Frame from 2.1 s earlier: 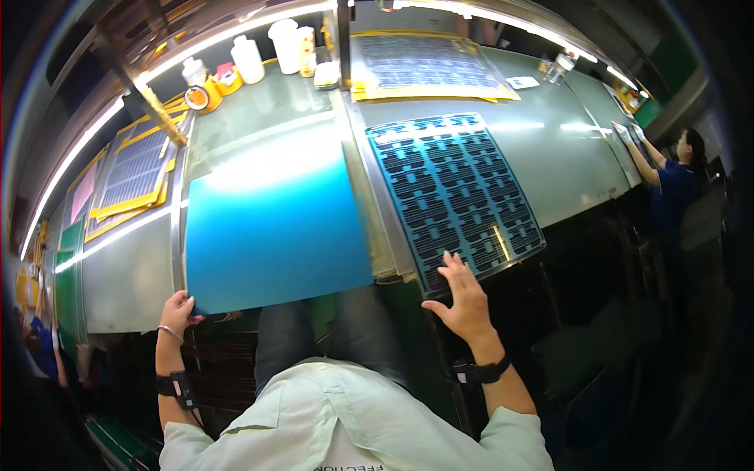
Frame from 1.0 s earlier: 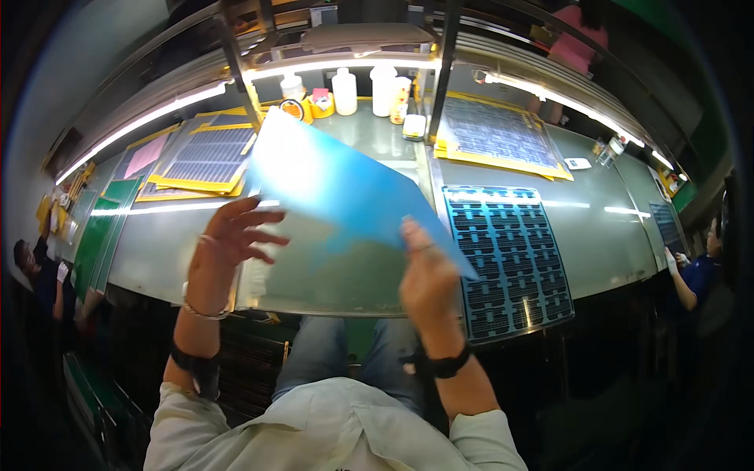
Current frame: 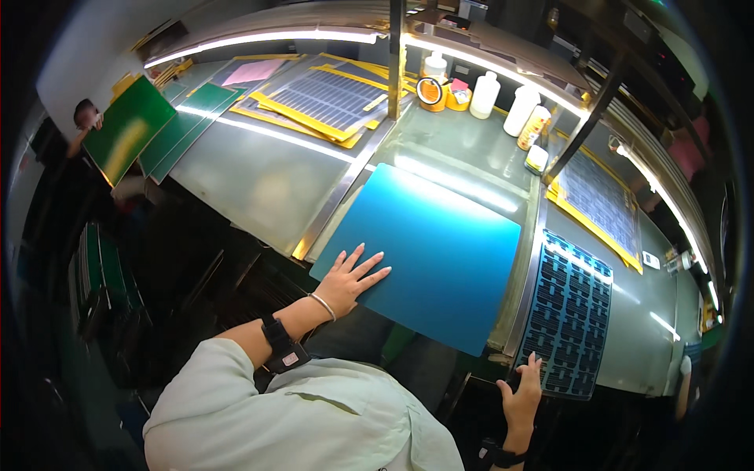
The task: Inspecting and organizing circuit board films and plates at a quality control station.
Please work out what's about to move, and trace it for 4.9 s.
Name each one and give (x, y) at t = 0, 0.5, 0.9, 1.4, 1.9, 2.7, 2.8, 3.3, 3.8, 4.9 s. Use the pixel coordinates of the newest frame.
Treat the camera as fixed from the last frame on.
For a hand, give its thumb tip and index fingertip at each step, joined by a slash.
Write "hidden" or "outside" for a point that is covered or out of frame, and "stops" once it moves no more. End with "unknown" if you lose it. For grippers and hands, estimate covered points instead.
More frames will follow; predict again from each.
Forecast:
black-patterned circuit film: (568, 312) (575, 311) (647, 299) (523, 300) (414, 263) (422, 254) stops
left hand: (357, 297)/(389, 269) (512, 352)/(530, 326) (530, 368)/(551, 327) (484, 219)/(504, 245) (357, 203)/(360, 207) (374, 185)/(373, 187) (375, 185)/(373, 187) (381, 184)/(372, 173) (380, 177)/(385, 171) (388, 189)/(380, 166)
right hand: (504, 383)/(521, 372) (574, 365)/(569, 366) (655, 369)/(650, 371) (557, 404)/(556, 399) (481, 357)/(482, 361) (478, 360)/(479, 365) (478, 359)/(479, 364) (481, 360)/(492, 352) (479, 363)/(490, 352) (506, 248)/(520, 230)

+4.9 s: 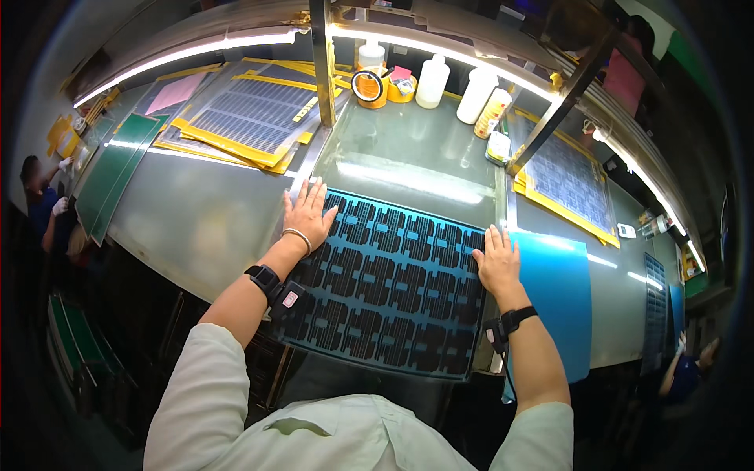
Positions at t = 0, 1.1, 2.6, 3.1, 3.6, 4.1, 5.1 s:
blue plate: (556, 300) (556, 300) (574, 320) (549, 323) stops
black-patterned circuit film: hidden hidden hidden (551, 332) (554, 334) (634, 309) (421, 309)
left hand: (334, 211)/(321, 184) (273, 342)/(265, 332) (377, 329)/(382, 289) (514, 316)/(537, 333) (504, 318)/(536, 338) (516, 335)/(505, 335) (337, 293)/(340, 286)
right hand: (475, 252)/(489, 229) (484, 364)/(475, 341) (610, 379)/(608, 369) (488, 406)/(501, 393) (497, 397)/(500, 390) (660, 380)/(656, 377) (478, 399)/(483, 386)

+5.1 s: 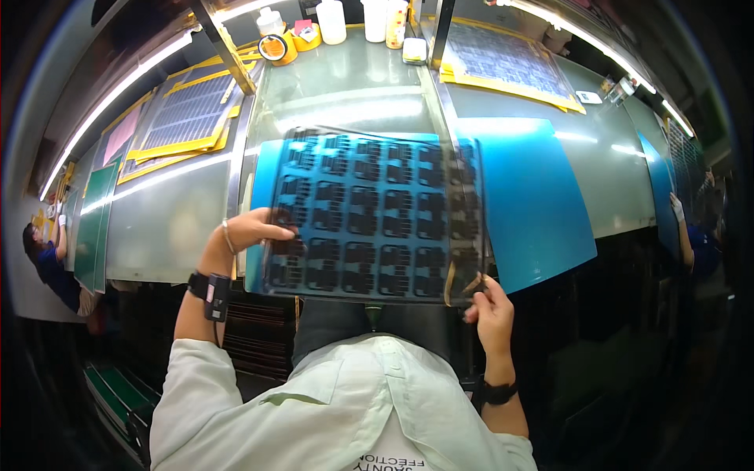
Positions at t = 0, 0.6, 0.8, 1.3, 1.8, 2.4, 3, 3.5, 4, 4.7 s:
black-patterned circuit film: (375, 214) (347, 209) (346, 209) (346, 216) (348, 216) (341, 189) (349, 217) (347, 217) (347, 217) (349, 211)
left hand: (291, 226)/(295, 222) (259, 174)/(262, 176) (257, 175)/(260, 176) (276, 159)/(261, 144) (276, 158)/(276, 140) (238, 135)/(223, 114) (280, 154)/(281, 142) (282, 160)/(275, 144) (287, 165)/(276, 145) (286, 187)/(261, 164)
right hand: (478, 296)/(479, 281) (453, 288)/(461, 291) (451, 287)/(459, 291) (457, 292)/(466, 287) (454, 296)/(464, 287) (455, 294)/(466, 288) (455, 297)/(465, 284) (446, 270)/(451, 233) (430, 164)/(437, 138) (461, 313)/(467, 290)

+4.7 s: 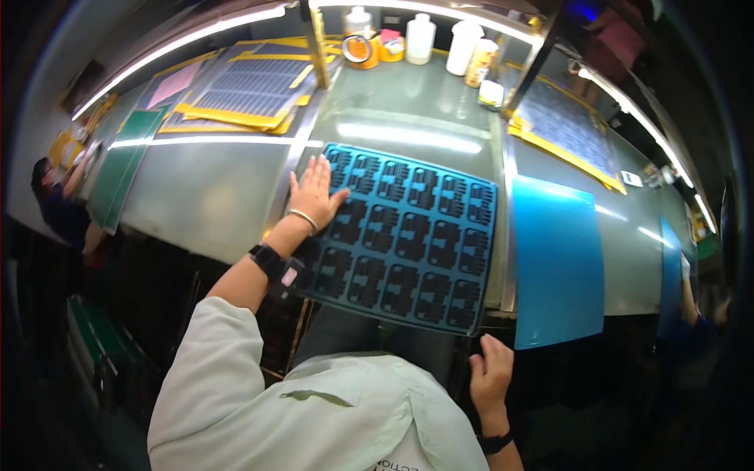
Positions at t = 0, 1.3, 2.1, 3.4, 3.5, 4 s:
blue plate: (398, 233) (652, 92) hidden hidden hidden hidden
blue plate: (560, 261) (560, 261) (560, 261) outside outside (505, 462)
black-patterned circuit film: (398, 233) (650, 92) hidden hidden hidden hidden
left hand: (345, 191)/(326, 161) (365, 260)/(377, 230) (370, 295)/(366, 244) (329, 241)/(355, 208) (328, 240)/(354, 206) (323, 231)/(352, 197)
right hand: (475, 357)/(486, 338) (673, 277)/(674, 245) (637, 196)/(643, 198) outside outside (465, 456)/(463, 456)

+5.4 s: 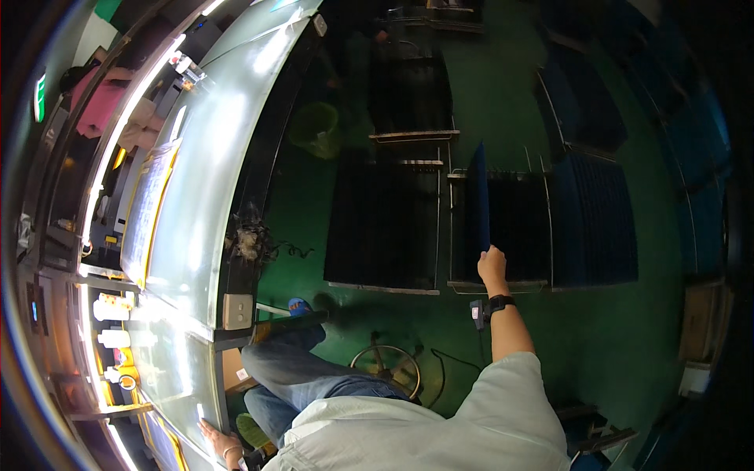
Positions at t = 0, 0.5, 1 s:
left hand: (230, 436)/(198, 418) (241, 430)/(209, 421) (271, 456)/(252, 458)
right hand: (483, 250)/(489, 246) (401, 273)/(407, 279) (127, 401)/(127, 402)

